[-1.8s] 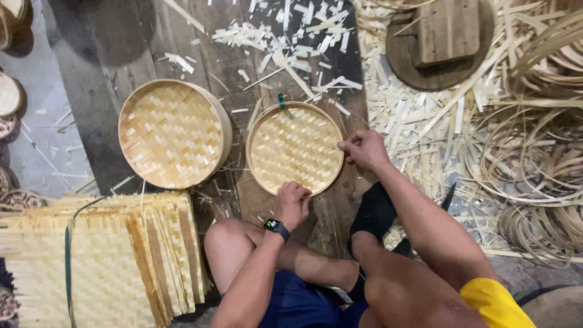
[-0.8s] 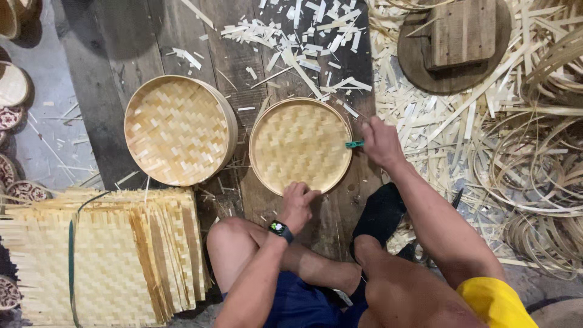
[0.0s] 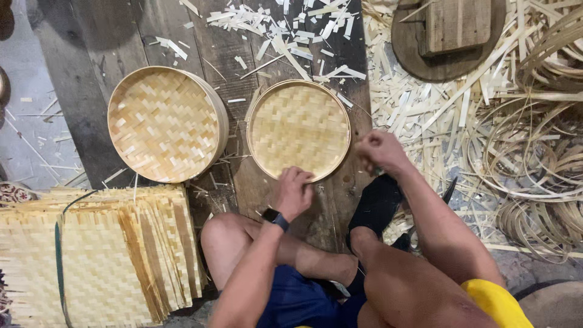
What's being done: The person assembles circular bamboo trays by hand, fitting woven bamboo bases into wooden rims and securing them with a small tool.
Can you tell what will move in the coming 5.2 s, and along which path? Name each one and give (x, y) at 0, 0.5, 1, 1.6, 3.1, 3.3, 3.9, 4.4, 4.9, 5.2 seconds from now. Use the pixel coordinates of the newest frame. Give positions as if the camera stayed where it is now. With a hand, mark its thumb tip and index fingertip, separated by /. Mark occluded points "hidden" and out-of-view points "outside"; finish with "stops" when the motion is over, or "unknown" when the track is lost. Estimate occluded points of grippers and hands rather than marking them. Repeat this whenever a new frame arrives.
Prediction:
round woven bamboo tray: (299, 131) (297, 131) outside hidden hidden hidden hidden hidden hidden hidden
round woven bamboo tray base: (164, 125) (164, 125) (150, 142) (140, 125) (181, 110) (296, 140) (321, 138) (322, 145) stops
bamboo rim hoop: hidden hidden hidden hidden (444, 63) (407, 112) (333, 150) (322, 147) stops
small green clip: hidden hidden outside hidden hidden hidden hidden hidden (360, 105) (333, 100)
left hand: (306, 186)/(309, 176) (321, 179)/(314, 179) (199, 156)/(195, 151) (93, 162)/(92, 151) (149, 163)/(150, 161) (243, 161)/(238, 158) (291, 111)/(292, 103) (291, 108)/(291, 97) (291, 108)/(294, 103) (291, 111)/(295, 104)
right hand: (357, 148)/(362, 151) (336, 154)/(349, 149) outside (441, 80)/(437, 88) (467, 80)/(500, 48) (457, 97)/(461, 74) (344, 99)/(347, 93) (350, 103)/(355, 98) (365, 89)/(358, 97) (326, 99)/(329, 101)

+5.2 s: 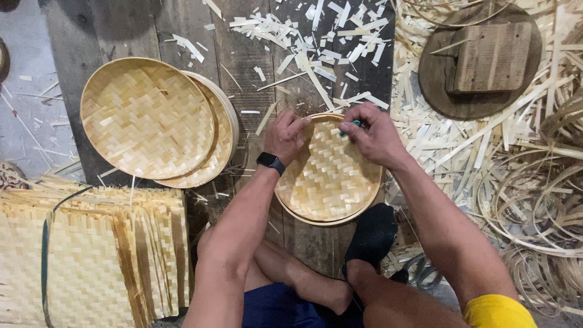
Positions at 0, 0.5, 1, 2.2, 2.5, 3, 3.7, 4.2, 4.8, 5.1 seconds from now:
round woven bamboo tray base: (329, 170) (326, 169) (325, 169) (325, 163) (325, 160) (327, 157) (331, 151) (332, 154) (332, 156) (332, 161)
bamboo rim hoop: (329, 170) (326, 168) (324, 169) (326, 164) (326, 161) (328, 158) (332, 152) (333, 155) (332, 157) (332, 160)
small green clip: (350, 128) (320, 106) (313, 110) (284, 139) stops
left hand: (303, 128)/(308, 122) (303, 125)/(307, 120) (302, 123)/(307, 120) (301, 218)/(299, 205) (303, 211)/(299, 204) (304, 210)/(300, 203) (341, 215)/(330, 211) (329, 219)/(318, 208) (331, 214)/(313, 205) (331, 215)/(313, 206)
right hand: (343, 126)/(345, 128) (330, 118)/(330, 109) (324, 122)/(322, 113) (336, 222)/(348, 212) (345, 219)/(343, 210) (342, 209)/(343, 203) (351, 201)/(351, 198) (354, 195)/(354, 194) (345, 133)/(359, 114) (311, 115)/(335, 107)

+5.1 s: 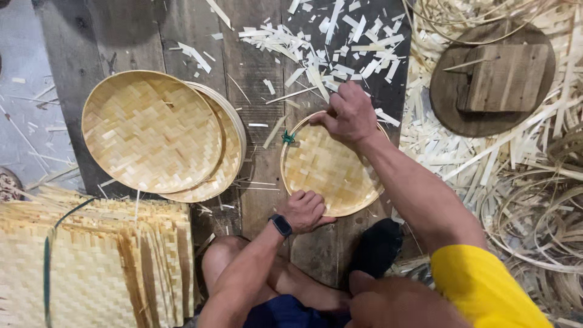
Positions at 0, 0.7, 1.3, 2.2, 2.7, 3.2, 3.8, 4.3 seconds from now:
round woven bamboo tray base: (333, 165) (334, 163) (336, 156) (336, 155) (332, 148) (329, 143) (332, 148) (324, 145)
bamboo rim hoop: (333, 165) (334, 163) (336, 156) (336, 155) (332, 148) (329, 143) (332, 148) (324, 145)
left hand: (333, 219)/(315, 210) (333, 217)/(317, 207) (333, 214)/(319, 206) (320, 210)/(312, 202) (327, 203)/(316, 196) (323, 198)/(316, 198) (308, 200)/(306, 193) (317, 197)/(307, 193)
right hand: (311, 121)/(335, 112) (354, 119)/(368, 123) (355, 209)/(358, 202) (352, 211)/(351, 205) (338, 208)/(336, 204) (338, 200)/(337, 193) (341, 206)/(342, 200) (325, 200)/(328, 198)

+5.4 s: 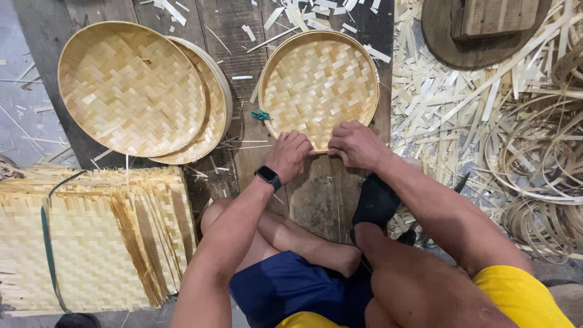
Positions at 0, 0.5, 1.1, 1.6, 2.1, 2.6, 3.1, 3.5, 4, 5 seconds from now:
left hand: (311, 152)/(308, 150) (310, 153)/(307, 151) (315, 151)/(310, 151) (314, 155)/(308, 148) (305, 157)/(308, 152) (306, 154)/(310, 150) (310, 147)/(308, 145) (302, 134)/(301, 131) (295, 112)/(307, 123) (303, 137)/(296, 151)
right hand: (332, 152)/(335, 149) (337, 153)/(339, 147) (338, 150)/(338, 147) (338, 155)/(335, 148) (328, 157)/(325, 153) (335, 149)/(330, 149) (329, 149)/(329, 146) (322, 136)/(321, 133) (325, 135)/(330, 126) (368, 109)/(374, 114)

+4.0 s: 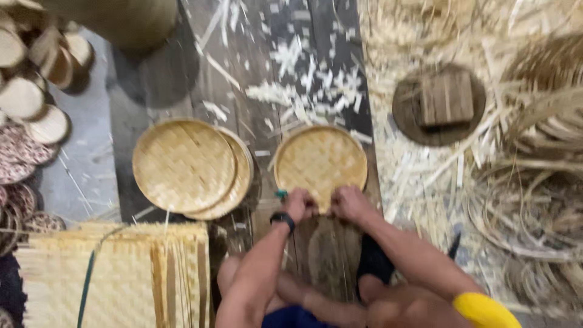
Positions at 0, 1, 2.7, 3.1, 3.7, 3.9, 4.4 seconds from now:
round woven bamboo tray base: (321, 169) (324, 171) (307, 178) (312, 169) (316, 192) stops
bamboo rim hoop: (321, 169) (324, 171) (307, 178) (312, 169) (316, 192) stops
small green clip: (281, 194) (281, 194) (281, 194) (281, 194) (358, 168) (363, 165) (380, 201)
left hand: (305, 191)/(315, 200) (312, 211)/(305, 224) unknown
right hand: (330, 210)/(335, 203) (364, 189)/(370, 194) (351, 194)/(364, 199) (354, 191)/(363, 189) (345, 174)/(361, 161) (357, 168)/(362, 162) (372, 189)/(375, 190)

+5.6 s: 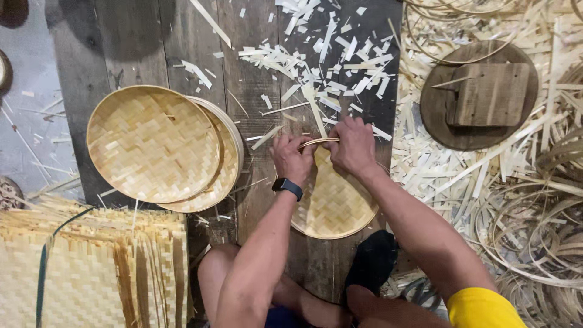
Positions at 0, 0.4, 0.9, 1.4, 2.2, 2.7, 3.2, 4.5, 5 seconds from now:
round woven bamboo tray base: (333, 190) (332, 188) (332, 187) (338, 171) (327, 155) (325, 156) (332, 157) hidden hidden
round woven bamboo tray base: (154, 144) (154, 144) (154, 144) (154, 144) (154, 144) (154, 144) (154, 144) (136, 137) (125, 148)
bamboo rim hoop: (333, 188) (332, 187) (332, 187) (338, 171) (327, 155) (325, 156) (332, 157) hidden hidden
left hand: (312, 146)/(309, 142) (310, 145)/(305, 139) (310, 146)/(303, 144) (280, 174)/(279, 170) (318, 210)/(310, 202) (321, 211)/(313, 209) (301, 187)/(283, 176) (171, 162)/(159, 158) (124, 180)/(120, 186)
right hand: (327, 145)/(334, 140) (321, 145)/(334, 139) (318, 139)/(332, 137) (333, 218)/(339, 205) (335, 213)/(347, 200) (333, 214)/(343, 211) (379, 172)/(391, 169) (463, 246)/(456, 243) (431, 256)/(429, 253)

